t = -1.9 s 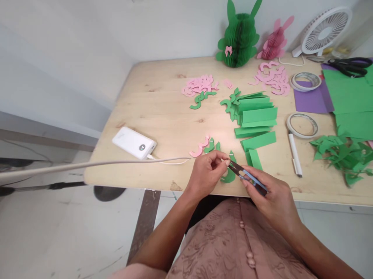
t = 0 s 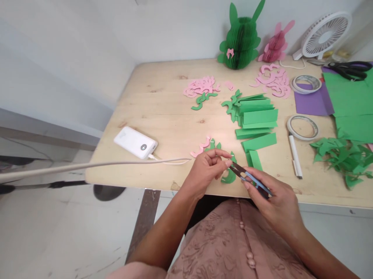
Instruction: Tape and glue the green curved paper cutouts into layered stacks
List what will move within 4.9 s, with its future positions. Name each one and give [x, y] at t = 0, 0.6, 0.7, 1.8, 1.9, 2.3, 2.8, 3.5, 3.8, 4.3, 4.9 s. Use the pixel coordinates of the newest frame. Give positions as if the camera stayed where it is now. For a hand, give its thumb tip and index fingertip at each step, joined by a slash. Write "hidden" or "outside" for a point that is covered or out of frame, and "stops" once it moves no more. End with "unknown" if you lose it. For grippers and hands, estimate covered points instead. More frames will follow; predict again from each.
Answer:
small piece of double-sided tape: [224, 160] [231, 164] [231, 165] [234, 170] [235, 171] [236, 172] [235, 173] [241, 170] [240, 172] [240, 172] [243, 172]
left hand: [235, 161]/[232, 160] [238, 167]/[230, 171] [238, 167]/[230, 171] [238, 168]/[231, 172] [238, 168]/[232, 172] [238, 169]/[234, 171] [236, 170]/[233, 173] [234, 168]/[233, 164] [239, 174]/[239, 171] [237, 176]/[241, 173] [238, 171]/[234, 174]
right hand: [249, 182]/[241, 172] [248, 184]/[241, 175] [248, 184]/[242, 175] [249, 185]/[242, 179] [248, 185]/[242, 179] [248, 185]/[243, 178] [249, 186]/[242, 179] [253, 184]/[248, 176] stops

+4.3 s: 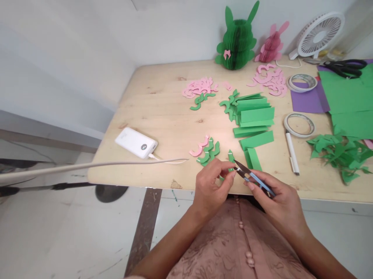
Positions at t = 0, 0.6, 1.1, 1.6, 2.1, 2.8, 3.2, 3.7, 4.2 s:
blue-handled thread snips: [252, 177] [252, 177] [253, 171] [253, 169] [252, 169] [248, 173] [251, 169] stops
small piece of double-sided tape: [237, 169] [240, 168] [242, 161] [242, 160] [241, 160] hidden hidden hidden hidden
left hand: [234, 172]/[237, 170] [234, 167]/[231, 171] [243, 175]/[235, 179] [246, 179]/[234, 181] [247, 183]/[233, 180] [248, 189]/[235, 183] [244, 185]/[242, 184] [243, 185]/[247, 182] [237, 174]/[239, 178]
right hand: [249, 182]/[244, 174] [251, 182]/[246, 175] [252, 178]/[249, 168] [247, 179]/[245, 170] [244, 181]/[244, 173] [246, 189]/[241, 179] [247, 182]/[244, 175] [249, 180]/[245, 172] [248, 178]/[243, 171]

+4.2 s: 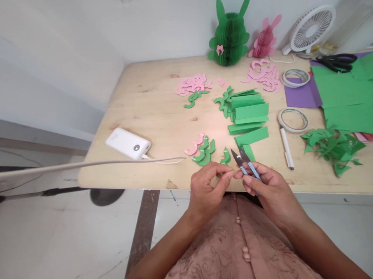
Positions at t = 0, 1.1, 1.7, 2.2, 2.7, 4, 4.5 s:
blue-handled thread snips: [246, 165] [242, 170] [240, 171] [238, 174] stops
small piece of double-sided tape: hidden [234, 165] [231, 163] [228, 167] [228, 167] [220, 162] [220, 161]
left hand: [232, 172]/[234, 176] [229, 164]/[233, 158] [222, 160]/[224, 153] [232, 169]/[228, 166] [232, 168]/[229, 169] [221, 159]/[221, 159] [218, 158]/[220, 158]
right hand: [243, 175]/[238, 168] [238, 176]/[232, 172] [239, 178]/[233, 177] [236, 179]/[229, 177] [235, 178]/[226, 178] [236, 179]/[229, 181] [238, 180]/[231, 179]

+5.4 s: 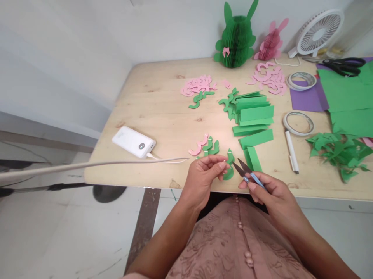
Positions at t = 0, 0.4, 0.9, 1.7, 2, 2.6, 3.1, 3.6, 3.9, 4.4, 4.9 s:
blue-handled thread snips: [249, 176] [249, 175] [248, 173] [252, 164] [250, 163] [248, 163] [252, 160] [249, 161] [259, 157] [265, 167] [264, 168]
small piece of double-sided tape: [227, 163] [227, 162] [227, 163] [233, 167] [233, 168] [236, 167] [237, 169] [237, 169] [235, 171] [239, 172] [244, 167]
left hand: [230, 163]/[227, 161] [230, 162]/[227, 165] [230, 161]/[226, 168] [239, 168]/[237, 168] [239, 169]/[237, 169] [240, 169]/[237, 172] [240, 171]/[235, 171] [241, 172]/[236, 173] [237, 173]/[233, 173] [236, 174]/[241, 173] [242, 168]/[242, 172]
right hand: [247, 182]/[243, 182] [246, 181]/[241, 180] [245, 179]/[240, 180] [246, 172]/[244, 165] [243, 170]/[241, 165] [241, 170]/[238, 163] [244, 168]/[242, 164] [241, 169]/[239, 164] [250, 166]/[250, 160] [261, 173]/[255, 166] [261, 174]/[255, 166]

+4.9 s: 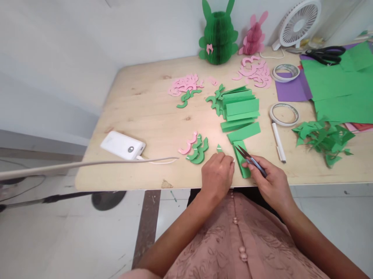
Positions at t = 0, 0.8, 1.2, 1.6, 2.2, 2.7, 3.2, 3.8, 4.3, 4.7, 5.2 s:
blue-handled thread snips: [252, 160] [253, 159] [252, 160] [253, 160] [250, 161] [244, 162] [244, 164] [245, 164] [246, 165] stops
small piece of double-sided tape: [234, 161] hidden hidden hidden [239, 168] [237, 171] stops
left hand: [232, 162]/[232, 166] [230, 160]/[231, 163] [229, 161]/[231, 164] [229, 158]/[231, 162] [235, 169]/[237, 172] [233, 172]/[236, 177] [234, 176]/[239, 179] [233, 178]/[242, 179] [238, 177]/[240, 176] [238, 176]/[241, 175] [239, 176]/[237, 173]
right hand: [249, 166]/[244, 160] [251, 166]/[244, 159] [250, 166]/[244, 159] [251, 167]/[245, 160] [242, 167]/[241, 163] [238, 168]/[236, 164] [238, 171]/[237, 165] stops

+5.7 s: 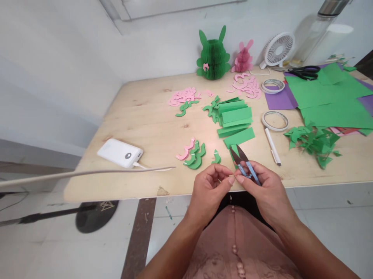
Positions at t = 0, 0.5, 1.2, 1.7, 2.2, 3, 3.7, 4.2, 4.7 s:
left hand: [236, 177]/[232, 177] [237, 181]/[233, 184] [232, 180]/[234, 186] [230, 180]/[233, 185] [230, 179]/[233, 185] [234, 181]/[232, 186] [235, 183]/[233, 187] [233, 183]/[239, 178] [235, 182]/[241, 178]

